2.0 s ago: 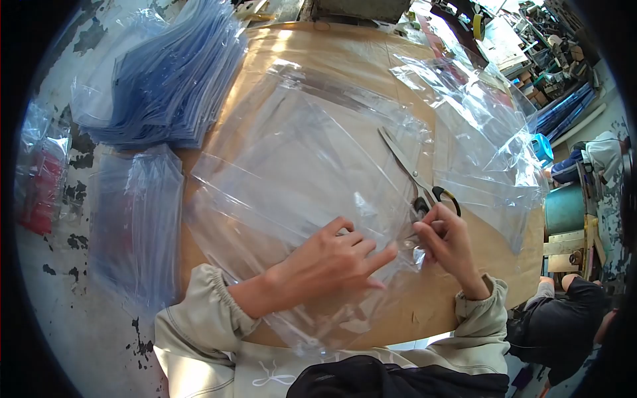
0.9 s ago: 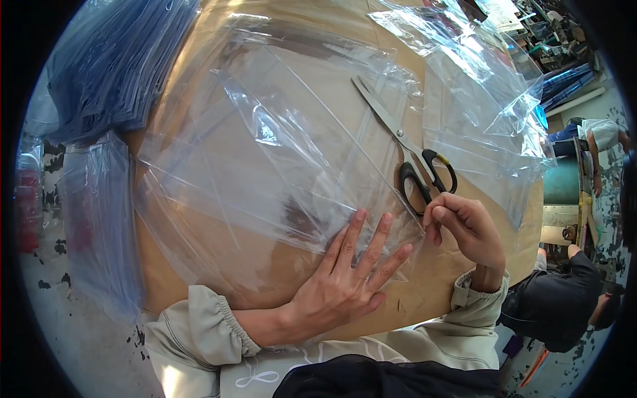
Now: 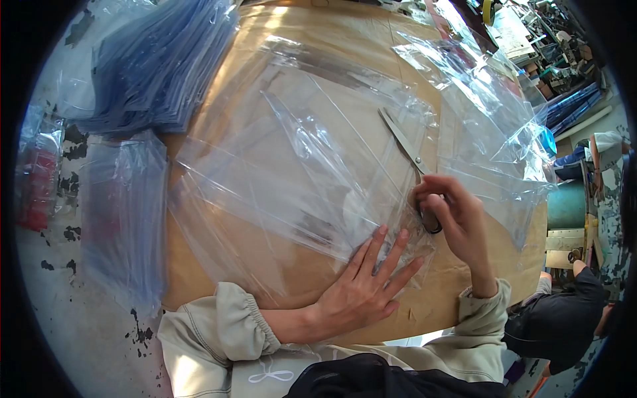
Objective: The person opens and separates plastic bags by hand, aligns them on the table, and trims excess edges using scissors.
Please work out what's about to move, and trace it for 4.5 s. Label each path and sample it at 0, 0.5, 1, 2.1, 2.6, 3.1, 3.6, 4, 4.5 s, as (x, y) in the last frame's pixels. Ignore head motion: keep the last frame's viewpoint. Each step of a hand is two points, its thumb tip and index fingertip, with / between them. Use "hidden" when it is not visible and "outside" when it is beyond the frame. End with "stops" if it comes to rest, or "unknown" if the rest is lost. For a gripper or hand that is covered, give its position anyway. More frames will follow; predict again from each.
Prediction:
clear plastic bag: (299, 194) (291, 199) (279, 207) (167, 137) (89, 250) (124, 217) stops
clear plastic bag: (323, 129) (323, 129) (323, 129) (323, 129) (323, 129) (323, 129) (323, 129) (309, 146) (301, 156)
left hand: (396, 304)/(421, 257) (396, 308)/(420, 259) (395, 296)/(413, 278) (115, 335)/(84, 292) (99, 290)/(78, 283) (79, 205)/(89, 205) (187, 345)/(163, 303) (248, 223)/(244, 193) (247, 197)/(238, 197)
right hand: (428, 199)/(425, 183) (387, 170)/(382, 166) (374, 217)/(369, 171) unknown

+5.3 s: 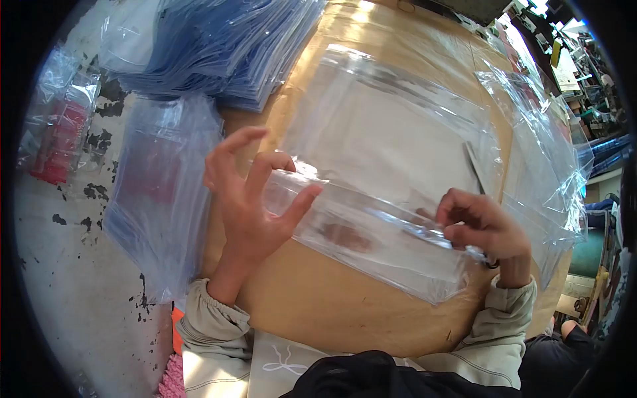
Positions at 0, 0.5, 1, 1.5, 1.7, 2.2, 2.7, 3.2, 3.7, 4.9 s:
black-handled scissors: (479, 182) (479, 182) (479, 182) (479, 182) (479, 182) (479, 182) (479, 182) (479, 182) (487, 248) (432, 310)
clear plastic bag: (383, 169) (383, 172) (389, 161) (386, 169) (375, 172) (376, 175) (378, 176) (393, 165) (394, 180) (377, 188)
left hand: (311, 179)/(295, 172) (303, 166)/(302, 163) (333, 200)/(317, 156) (367, 258)/(372, 257) (374, 262)/(369, 260) (392, 259)/(391, 247) (377, 254)/(379, 247) (386, 273)/(385, 269) (386, 263)/(381, 258) (388, 281)/(385, 271)
right hand: (445, 234)/(442, 225) (469, 233)/(465, 220) (499, 210)/(499, 205) (448, 222)/(441, 223) (421, 234)/(422, 241) (402, 257)/(401, 252) (413, 278)/(413, 274) (418, 278)/(417, 262) (489, 294)/(493, 260) (438, 344)/(444, 328)

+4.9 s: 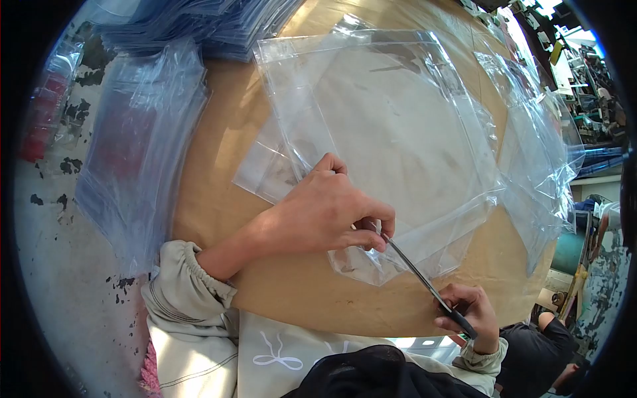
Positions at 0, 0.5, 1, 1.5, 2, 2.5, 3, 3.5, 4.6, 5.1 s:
black-handled scissors: (428, 285) (429, 286) (491, 232) (510, 260) stops
clear plastic bag: (378, 139) (380, 140) (385, 158) (371, 180) (379, 220) (395, 225) (384, 195) (386, 218) (372, 194) (378, 181)
left hand: (384, 250)/(380, 238) (383, 250)/(379, 238) (410, 278)/(408, 271) (424, 326)/(420, 323) (391, 364)/(389, 360) (130, 312)/(125, 312) (203, 320)/(193, 316) (299, 305)/(283, 289) (265, 125)/(251, 167) (274, 141)/(281, 168)
right hand: (431, 323)/(437, 306) (432, 324)/(439, 304) (463, 285)/(485, 258) (419, 310)/(427, 302) (466, 305)/(464, 299) (501, 258)/(495, 255) (483, 264)/(478, 260) (487, 260)/(476, 264) (457, 252)/(451, 254) (462, 231)/(456, 234)

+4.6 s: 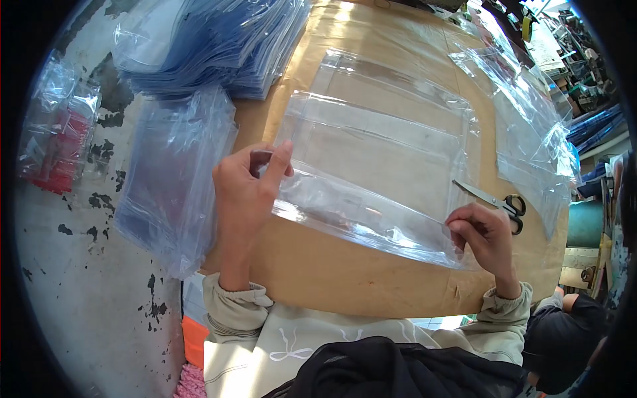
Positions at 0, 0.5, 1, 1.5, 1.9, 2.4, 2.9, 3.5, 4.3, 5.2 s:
black-handled scissors: (494, 201) (494, 201) (494, 201) (493, 191) (500, 227) (447, 315) (437, 312) (439, 309) (443, 296) (440, 295)
clear plastic bag: (368, 179) (374, 171) (371, 176) (342, 180) (358, 178) (375, 174) (378, 176) (382, 179) (372, 179) (370, 179)
left hand: (287, 140)/(280, 171) (294, 150)/(301, 171) (268, 207)/(295, 225) (399, 292)/(416, 258) (407, 285)/(417, 242) (416, 274)/(424, 230) unknown
right hand: (452, 221)/(448, 224) (457, 205)/(453, 209) (465, 221)/(475, 221) (505, 183)/(498, 154) (506, 258)/(514, 230) (435, 346)/(425, 336) (409, 340)/(416, 333) (410, 340)/(418, 331) (415, 329)/(420, 320) (410, 328)/(420, 320)

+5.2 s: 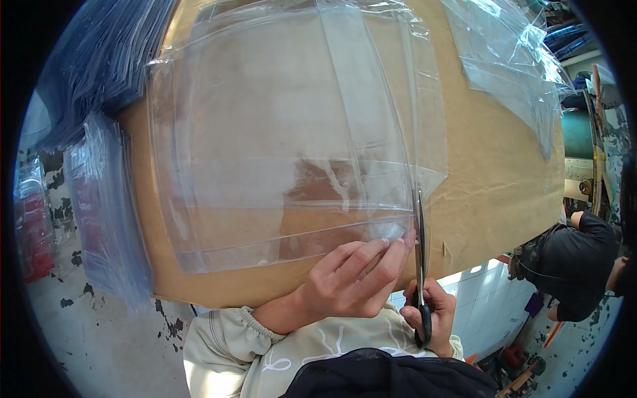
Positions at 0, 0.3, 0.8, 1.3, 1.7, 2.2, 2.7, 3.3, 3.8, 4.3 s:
black-handled scissors: (421, 269) (420, 269) (421, 269) (419, 269) (417, 267) (487, 208) (464, 172) (464, 172) (464, 172) (469, 195)
clear plastic bag: (279, 137) (279, 137) (281, 135) (278, 136) (277, 136) (258, 143) (222, 174) (230, 170) (239, 161) (251, 158)
left hand: (382, 243)/(403, 241) (382, 245)/(408, 238) (390, 246)/(403, 248) (391, 249)/(403, 251) (387, 251)/(404, 249) (363, 283)/(370, 284) (314, 304)/(298, 304) (312, 310)/(303, 315) (308, 281)/(305, 261) (340, 303)/(322, 233)
right hand: (393, 310)/(406, 294) (392, 310)/(406, 294) (395, 316)/(404, 291) (392, 309)/(404, 291) (390, 311)/(402, 287) (455, 250)/(491, 208) (343, 302)/(326, 297) (345, 291)/(339, 278) (451, 100)/(465, 96) (460, 246)/(484, 206)

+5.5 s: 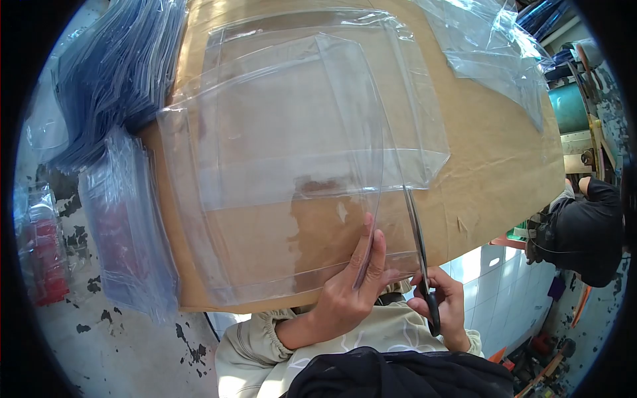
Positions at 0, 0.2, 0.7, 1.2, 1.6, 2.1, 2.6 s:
black-handled scissors: (421, 257) (422, 258) (423, 257) (441, 250) (450, 131) (451, 126) (451, 126)
clear plastic bag: (287, 174) (286, 174) (286, 174) (285, 175) (256, 183) (261, 179) (262, 175)
left hand: (389, 273)/(376, 227) (391, 273)/(375, 227) (393, 271)/(374, 228) (391, 275)/(369, 225) (327, 289)/(322, 257) (334, 286)/(332, 259) (327, 287)/(330, 266)
right hand: (402, 303)/(412, 282) (402, 302)/(413, 281) (402, 299)/(414, 282) (416, 289)/(428, 270) (465, 187)/(464, 160) (377, 239)/(371, 223) (413, 15)/(417, 13)

